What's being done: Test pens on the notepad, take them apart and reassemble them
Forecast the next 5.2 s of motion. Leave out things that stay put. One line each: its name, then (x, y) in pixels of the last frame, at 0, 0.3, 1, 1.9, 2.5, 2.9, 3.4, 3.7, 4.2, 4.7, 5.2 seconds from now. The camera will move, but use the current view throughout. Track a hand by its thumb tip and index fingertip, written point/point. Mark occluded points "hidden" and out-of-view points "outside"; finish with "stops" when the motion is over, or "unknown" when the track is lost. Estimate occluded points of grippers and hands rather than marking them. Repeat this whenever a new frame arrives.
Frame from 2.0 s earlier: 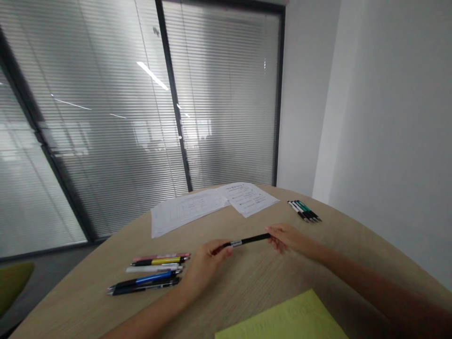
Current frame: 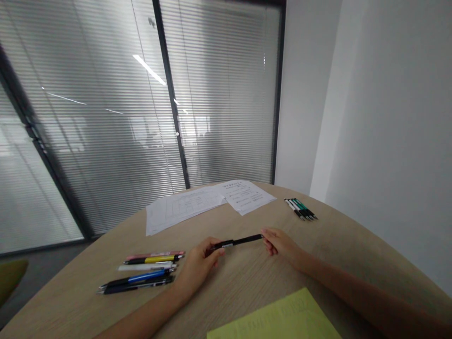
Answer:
black retractable pen: (238, 241) (240, 244) (237, 241) (236, 240) (237, 241) (236, 242) (237, 241) (236, 239) (229, 239) stops
left hand: (222, 249)/(223, 251) (225, 255)/(226, 253) (221, 240)/(220, 258) (221, 240)/(220, 256) (223, 241)/(221, 258) (223, 241)/(222, 257) (222, 240)/(221, 256) (221, 238)/(220, 256) (214, 235)/(215, 253) stops
right hand: (260, 229)/(266, 244) (259, 229)/(266, 244) (258, 234)/(263, 243) (259, 231)/(259, 237) (260, 232)/(264, 244) (260, 231)/(265, 245) (260, 231)/(263, 244) (259, 233)/(262, 241) (266, 227)/(264, 230) (277, 232)/(277, 233) (272, 227)/(264, 222)

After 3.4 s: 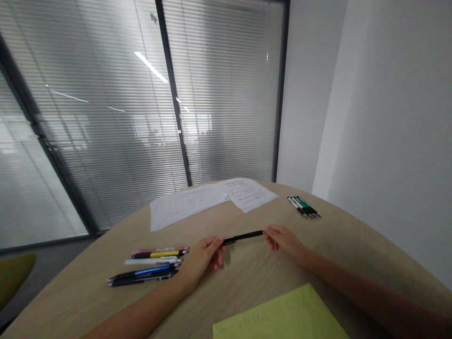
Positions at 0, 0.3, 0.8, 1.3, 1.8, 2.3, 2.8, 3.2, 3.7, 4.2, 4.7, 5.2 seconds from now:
black retractable pen: (240, 237) (239, 236) (233, 235) (233, 235) (232, 233) (234, 235) (233, 233) (234, 233) (234, 234) (230, 230) (235, 237) (234, 237)
thin ink refill: hidden hidden hidden hidden hidden (260, 231) (263, 224) (263, 223) (263, 224) (261, 220) (262, 235) (261, 237)
left hand: (226, 236)/(225, 251) (225, 234)/(224, 252) (218, 231)/(219, 249) (219, 231)/(218, 248) (216, 231)/(217, 249) (218, 232)/(218, 250) (218, 232)/(218, 248) (218, 232)/(219, 249) (219, 233)/(221, 249) (213, 230)/(214, 248) (216, 233)/(217, 251) (215, 231)/(214, 252)
right hand: (263, 228)/(266, 241) (262, 230)/(265, 238) (269, 224)/(267, 227) (280, 229)/(279, 230) (275, 224)/(267, 219) (265, 233)/(261, 234) (272, 224)/(267, 225) (272, 222)/(267, 222) (272, 223)/(268, 225) (270, 222)/(268, 220) (262, 236)/(261, 238) (265, 240)/(261, 241)

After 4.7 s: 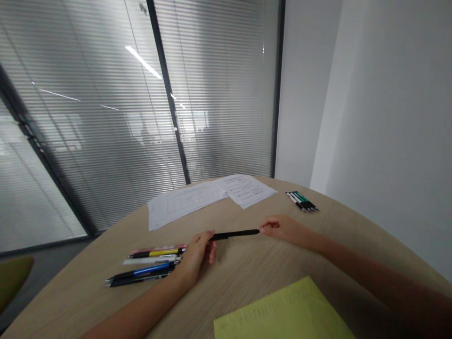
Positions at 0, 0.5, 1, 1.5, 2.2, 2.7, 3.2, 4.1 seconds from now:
black retractable pen: (234, 234) (233, 234) (230, 229) (228, 227) (223, 224) (224, 224) (225, 224) (230, 230)
thin ink refill: (261, 231) (260, 233) (260, 223) (259, 221) (251, 213) (253, 214) (253, 215) (258, 226)
left hand: (215, 231)/(216, 248) (214, 229)/(214, 250) (211, 227)/(211, 248) (210, 227)/(210, 246) (206, 225)/(209, 240) (207, 225)/(211, 241) (207, 226)/(211, 241) (212, 228)/(215, 244)
right hand: (261, 231)/(260, 234) (264, 236)/(260, 237) (267, 226)/(258, 217) (270, 221)/(263, 221) (268, 230)/(266, 233) (271, 230)/(267, 235) (269, 231)/(266, 228) (264, 226)/(263, 228)

